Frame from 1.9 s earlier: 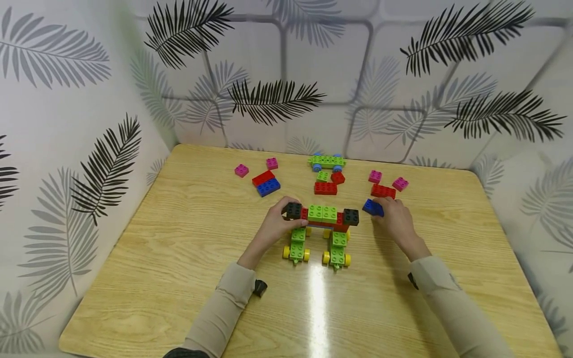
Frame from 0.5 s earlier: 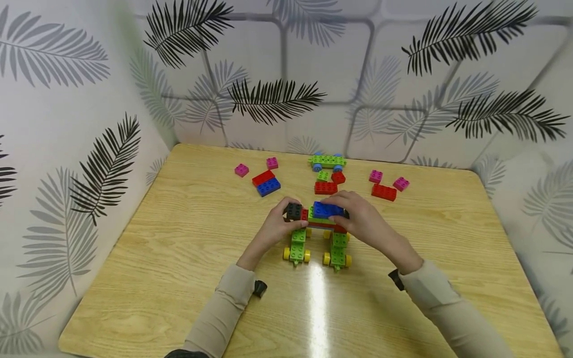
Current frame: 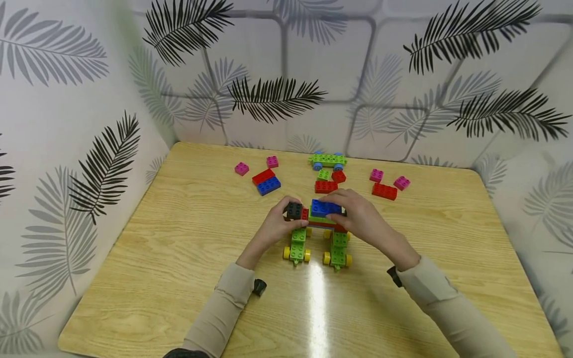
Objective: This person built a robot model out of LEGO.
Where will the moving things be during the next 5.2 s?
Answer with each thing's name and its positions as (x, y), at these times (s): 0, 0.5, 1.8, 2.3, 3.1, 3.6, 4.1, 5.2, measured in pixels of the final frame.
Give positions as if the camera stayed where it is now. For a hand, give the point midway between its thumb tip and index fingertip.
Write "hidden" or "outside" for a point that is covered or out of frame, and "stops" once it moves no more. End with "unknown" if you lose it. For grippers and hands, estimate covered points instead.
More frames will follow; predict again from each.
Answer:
left hand: (305, 211) (305, 211) (305, 211) (305, 210) (306, 208) (292, 201) (268, 184) (278, 187)

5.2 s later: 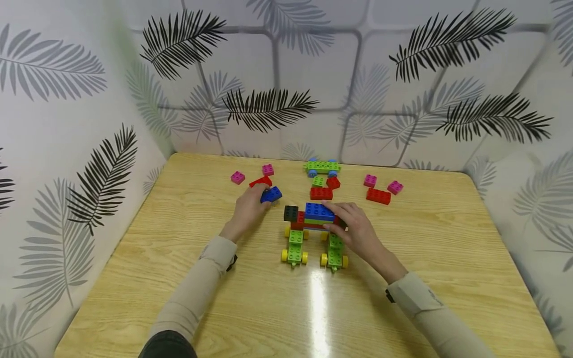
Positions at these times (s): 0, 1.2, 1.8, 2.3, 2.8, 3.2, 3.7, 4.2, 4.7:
blue 2x4 brick: (270, 195) (321, 206) stops
left hand: (274, 194) (319, 205) (319, 207) (319, 207) (315, 208) stops

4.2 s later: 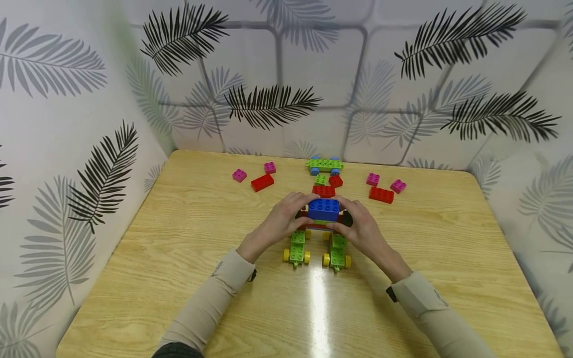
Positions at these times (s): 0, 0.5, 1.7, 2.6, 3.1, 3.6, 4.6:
red 2x4 brick: (381, 195) (381, 195) (381, 195) (381, 195) (381, 194) (380, 196) (345, 199)
right hand: (328, 210) (327, 210) (328, 210) (368, 185) (374, 189) (372, 196) (335, 199)

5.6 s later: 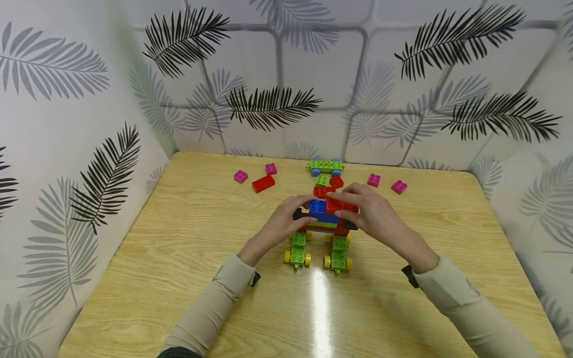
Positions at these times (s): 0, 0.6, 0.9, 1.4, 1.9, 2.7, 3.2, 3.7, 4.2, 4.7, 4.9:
red 2x4 brick: (263, 184) (263, 184) (263, 184) (263, 184) (263, 184) (263, 184) (263, 184) (265, 183) (265, 184) (265, 192) (264, 196)
left hand: (316, 207) (315, 207) (315, 208) (315, 208) (315, 208) (316, 205) (284, 184) (274, 183) (275, 185) (274, 190) (274, 192)

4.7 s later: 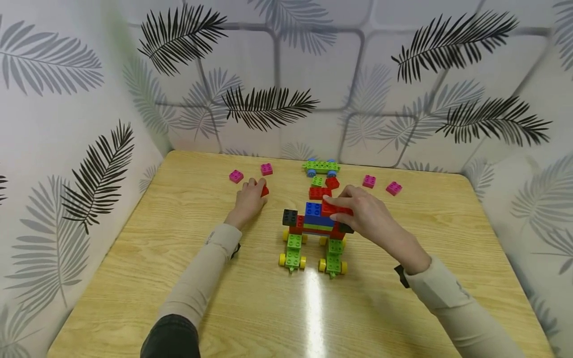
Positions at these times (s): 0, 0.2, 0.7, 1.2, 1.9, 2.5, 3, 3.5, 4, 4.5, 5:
red 2x4 brick: (261, 192) (260, 196) (262, 200) (275, 195) (294, 208) (302, 205) (306, 205) stops
left hand: (270, 190) (269, 193) (268, 196) (282, 193) (303, 207) (310, 205) (313, 205) (313, 205) (314, 208) (315, 210) (313, 212)

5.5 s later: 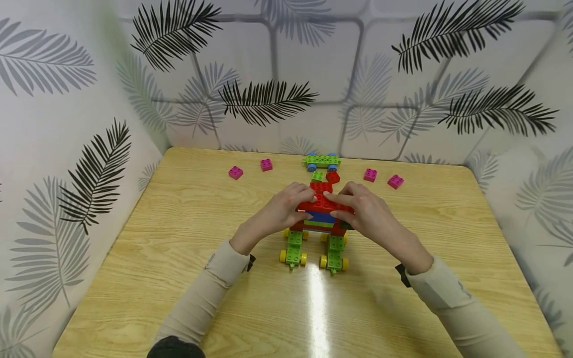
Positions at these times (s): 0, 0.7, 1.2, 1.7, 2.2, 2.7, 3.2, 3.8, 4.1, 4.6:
red 2x4 brick: (321, 187) (321, 187) (321, 187) (321, 187) (321, 187) (321, 187) (323, 189) (328, 180) (332, 170) (325, 188)
right hand: (327, 204) (326, 204) (328, 198) (335, 187) (321, 188) (317, 190) (319, 191) (326, 183) (331, 175) (326, 191)

